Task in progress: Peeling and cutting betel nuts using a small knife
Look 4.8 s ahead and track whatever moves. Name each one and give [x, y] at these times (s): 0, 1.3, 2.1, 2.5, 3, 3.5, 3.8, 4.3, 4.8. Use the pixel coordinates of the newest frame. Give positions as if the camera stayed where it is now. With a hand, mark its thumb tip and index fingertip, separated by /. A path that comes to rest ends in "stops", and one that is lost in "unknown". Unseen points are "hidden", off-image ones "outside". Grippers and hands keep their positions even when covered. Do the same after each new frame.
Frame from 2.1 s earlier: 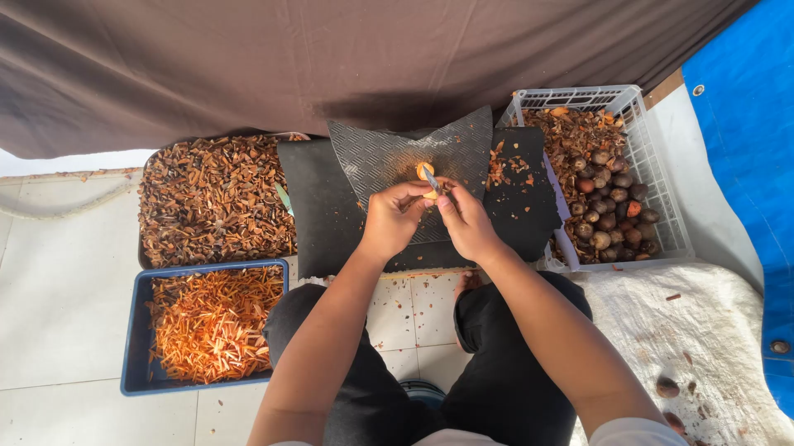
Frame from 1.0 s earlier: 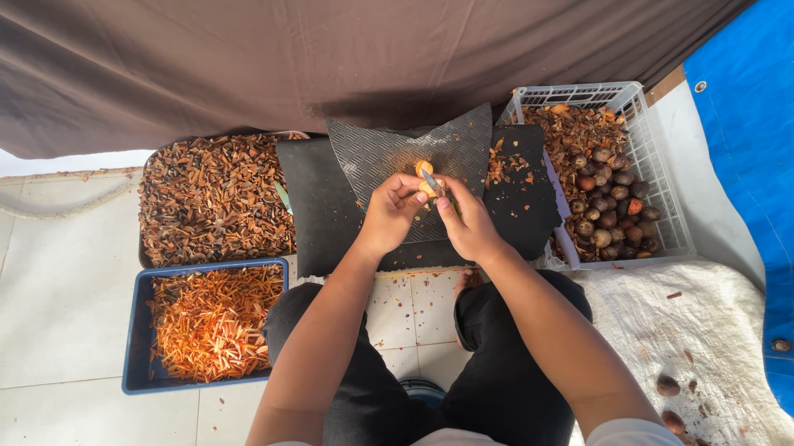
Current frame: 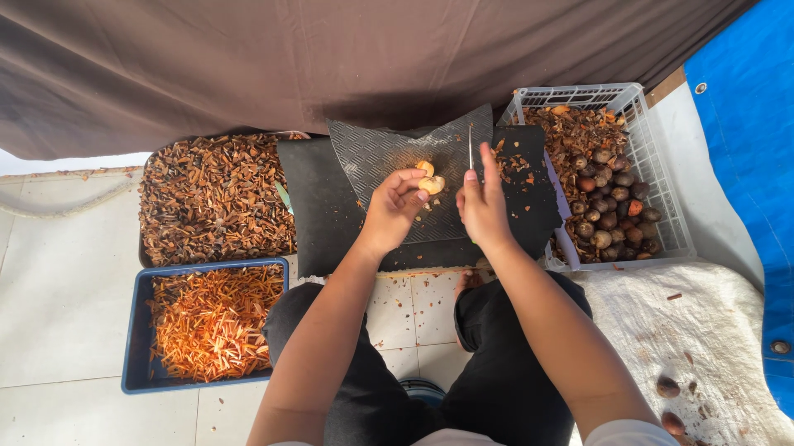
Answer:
small green-handled knife: [471, 171] [436, 193] [462, 171] [488, 166] [436, 193] [431, 194] [435, 192] [428, 194] [428, 194]
left hand: [425, 191]/[423, 173] [432, 198]/[430, 188] [427, 193]/[427, 178] [414, 180]/[418, 167] [424, 191]/[415, 170] [426, 190]/[424, 175] stops
right hand: [471, 174]/[481, 147] [438, 196]/[428, 168] [468, 172]/[459, 155] [491, 170]/[487, 149] [441, 195]/[434, 165] [437, 197]/[433, 164] [437, 195]/[433, 166] [433, 203]/[430, 171] [435, 203]/[431, 170]

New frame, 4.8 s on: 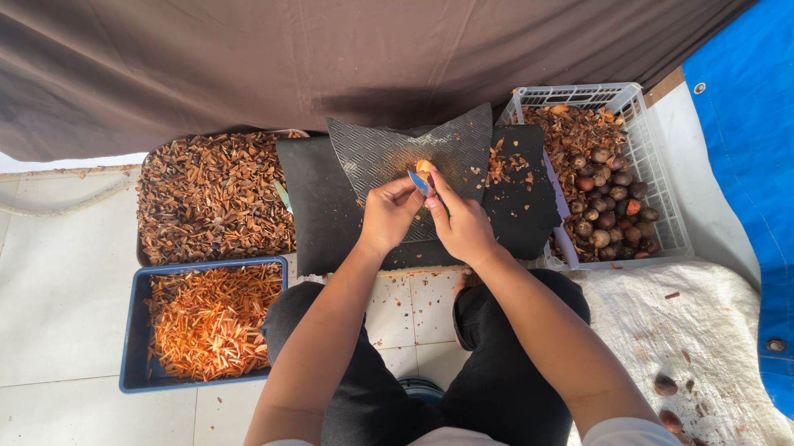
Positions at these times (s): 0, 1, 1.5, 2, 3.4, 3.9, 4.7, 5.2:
small green-handled knife: [428, 193] [429, 193] [433, 190] [435, 190] [503, 184] [428, 191] [429, 192] [434, 190]
right hand: [435, 202]/[432, 169] [435, 201]/[430, 168] [438, 199]/[432, 168] [439, 195]/[432, 166] [521, 156]/[487, 174] [435, 202]/[431, 167] [435, 201]/[429, 169] [436, 195]/[425, 167]

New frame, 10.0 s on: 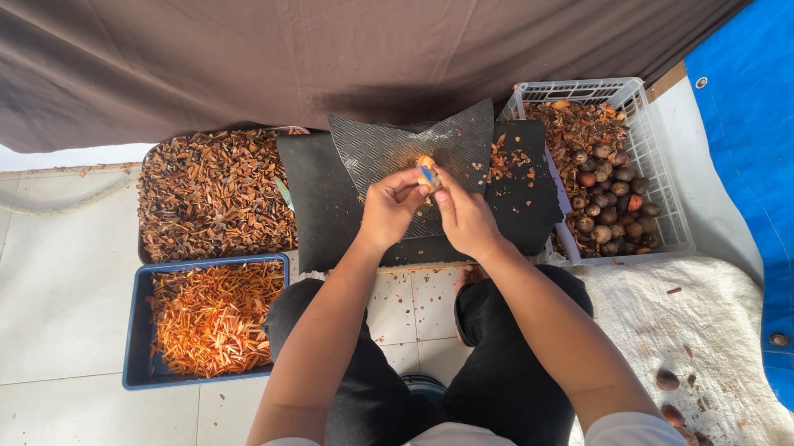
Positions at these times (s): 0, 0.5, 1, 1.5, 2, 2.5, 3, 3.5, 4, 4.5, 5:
small green-handled knife: [437, 187] [434, 188] [441, 183] [437, 186] [435, 189] [432, 190] [433, 190] [460, 168] [437, 187] [435, 188] [441, 184]
right hand: [441, 195]/[433, 168] [439, 194]/[434, 164] [443, 187]/[434, 166] [441, 190]/[432, 164] [435, 193]/[429, 165] [437, 197]/[433, 171] [436, 196]/[438, 176] [466, 174]/[454, 175] [443, 193]/[438, 176] [442, 197]/[437, 189] [449, 189]/[440, 190]

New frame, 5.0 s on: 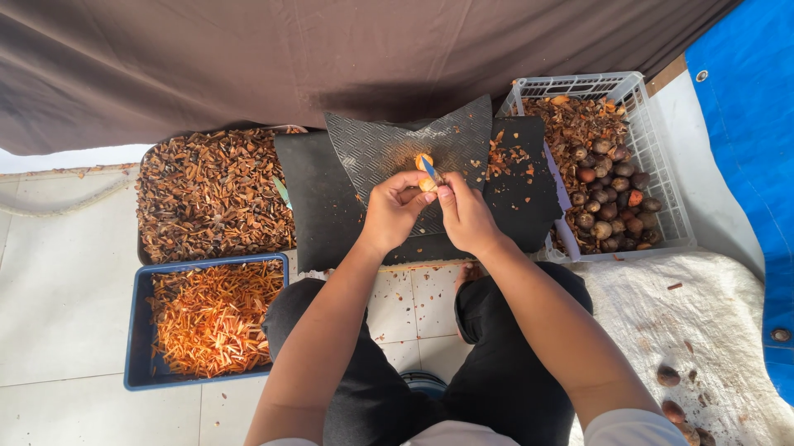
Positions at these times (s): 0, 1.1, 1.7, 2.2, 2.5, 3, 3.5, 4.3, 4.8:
right hand: [447, 187]/[438, 189] [443, 186]/[441, 154] [437, 191]/[429, 163] [440, 188]/[429, 170] [435, 191]/[427, 167] [438, 193]/[434, 174] [439, 192]/[435, 175] [444, 189]/[434, 178] [442, 192]/[434, 182]

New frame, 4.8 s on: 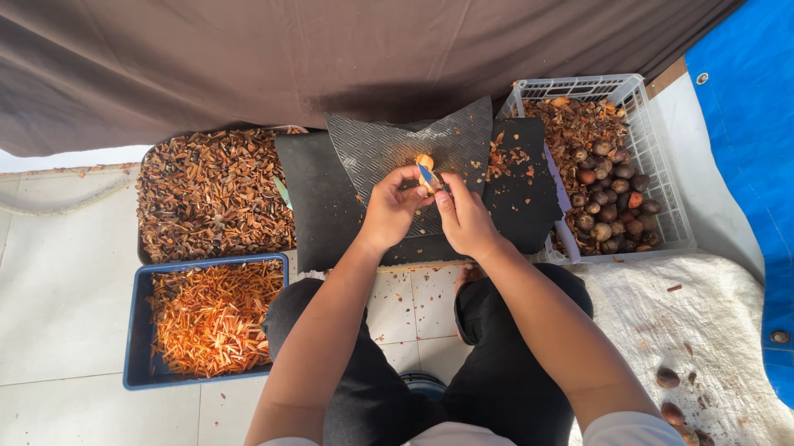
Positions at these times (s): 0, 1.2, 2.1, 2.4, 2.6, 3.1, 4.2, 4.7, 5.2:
right hand: [442, 192]/[434, 182] [445, 188]/[437, 187] [443, 190]/[433, 187] [445, 188]/[433, 187] [442, 191]/[433, 185] [446, 189]/[431, 187] [447, 189]/[432, 186] [448, 182]/[434, 162] [444, 184]/[432, 168]

